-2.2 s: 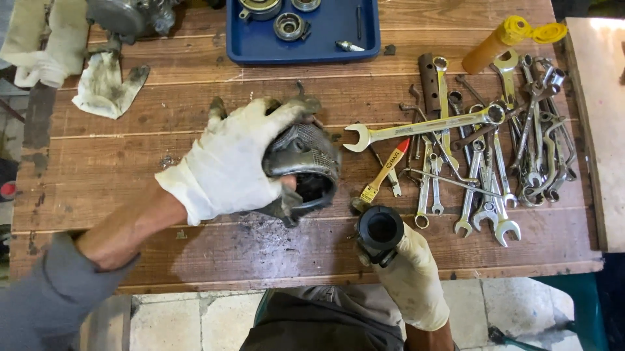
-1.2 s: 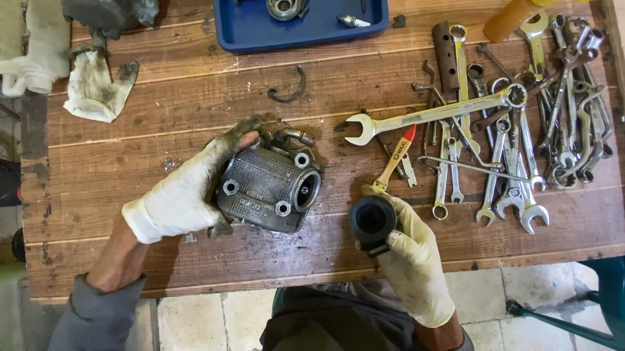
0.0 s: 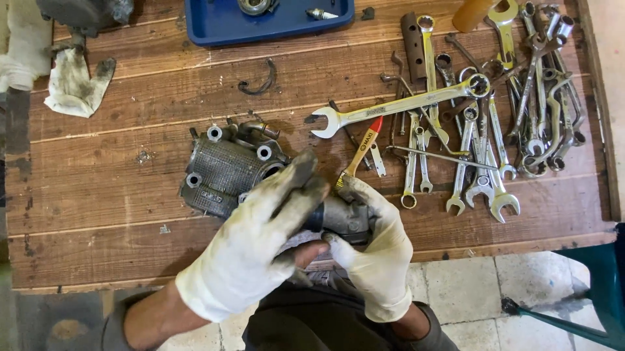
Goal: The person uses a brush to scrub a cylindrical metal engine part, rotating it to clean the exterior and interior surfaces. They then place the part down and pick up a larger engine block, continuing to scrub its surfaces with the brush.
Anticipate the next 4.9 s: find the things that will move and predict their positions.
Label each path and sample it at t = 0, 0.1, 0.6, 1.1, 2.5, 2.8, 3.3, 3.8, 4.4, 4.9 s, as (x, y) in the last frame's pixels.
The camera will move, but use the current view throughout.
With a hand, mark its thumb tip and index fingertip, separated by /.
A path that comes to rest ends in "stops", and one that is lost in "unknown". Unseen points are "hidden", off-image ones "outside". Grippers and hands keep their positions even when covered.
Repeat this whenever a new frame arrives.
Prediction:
metal engine cylinder head: (232, 174) (232, 174) (232, 174) (232, 174) (265, 182) (246, 183) (259, 211) (258, 212) (234, 220) (246, 205)
intake pipe with black rubber collar: (337, 216) (335, 217) (337, 224) (350, 229) (381, 236) (378, 229) (329, 234) (341, 237) (344, 242) (281, 253)
left hand: (326, 246)/(320, 188) (328, 243)/(328, 186) (302, 212)/(311, 183) (317, 237)/(332, 232) (239, 161)/(253, 124) (214, 166)/(244, 146) (217, 208)/(231, 162) (219, 209)/(225, 167) (233, 244)/(177, 189) (286, 264)/(248, 196)
right hand: (330, 234)/(356, 185) (342, 239)/(341, 182) (375, 269)/(360, 191) (348, 269)/(367, 195) (389, 265)/(404, 201) (387, 256)/(400, 191) (328, 260)/(341, 188) (328, 257)/(354, 188) (330, 261)/(340, 220) (276, 276)/(287, 206)

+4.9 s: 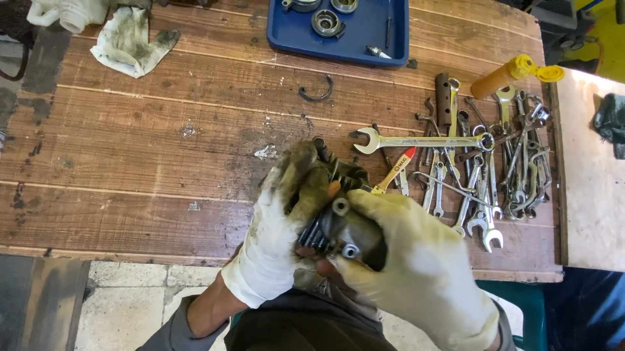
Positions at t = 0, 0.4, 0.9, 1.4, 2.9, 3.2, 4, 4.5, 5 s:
metal engine cylinder head: (322, 190) (329, 185) (334, 187) (326, 193) (320, 196) (317, 197) (312, 196) (304, 204) (312, 199)
intake pipe with black rubber collar: (353, 237) (353, 239) (353, 245) (340, 255) (330, 257) (326, 262) (312, 252) (301, 262) (311, 253)
small red-tipped paintbrush: (393, 174) (393, 174) (393, 174) (393, 174) (400, 134) (410, 111) (424, 107) (383, 143) (375, 152)
large combination wrench: (424, 141) (424, 141) (424, 141) (424, 141) (424, 141) (435, 121) (390, 140) stops
left hand: (341, 251)/(333, 181) (339, 231)/(331, 185) (347, 258)/(333, 190) (325, 217)/(322, 192) (312, 221)/(301, 190) (305, 217)/(294, 191) (304, 229)/(290, 192) (276, 232)/(265, 198) (290, 222)/(284, 196)
right hand: (341, 259)/(370, 196) (335, 278)/(363, 183) (426, 246)/(450, 208) (457, 232)/(464, 221) (411, 147)/(419, 146) (421, 136)/(426, 138) (425, 124)/(429, 118) (399, 154)/(404, 156) (423, 137)/(417, 142)

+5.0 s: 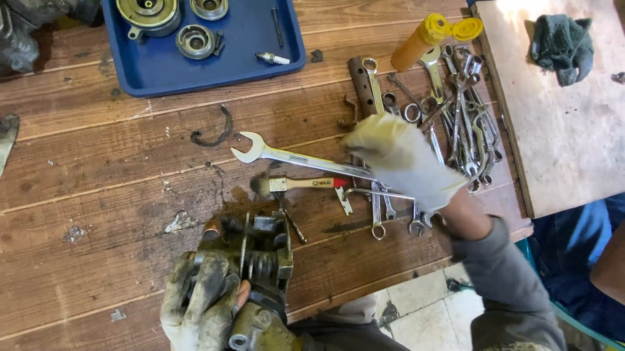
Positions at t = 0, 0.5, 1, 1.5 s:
intake pipe with black rubber collar: (259, 331) (285, 340) (283, 347) (288, 348)
left hand: (227, 303)/(210, 279) (248, 307)/(240, 283) (251, 312)/(225, 294) (253, 323)/(234, 287)
right hand: (348, 148)/(344, 155) (381, 157)/(368, 153) (376, 131)/(373, 140) (373, 168)/(351, 174)

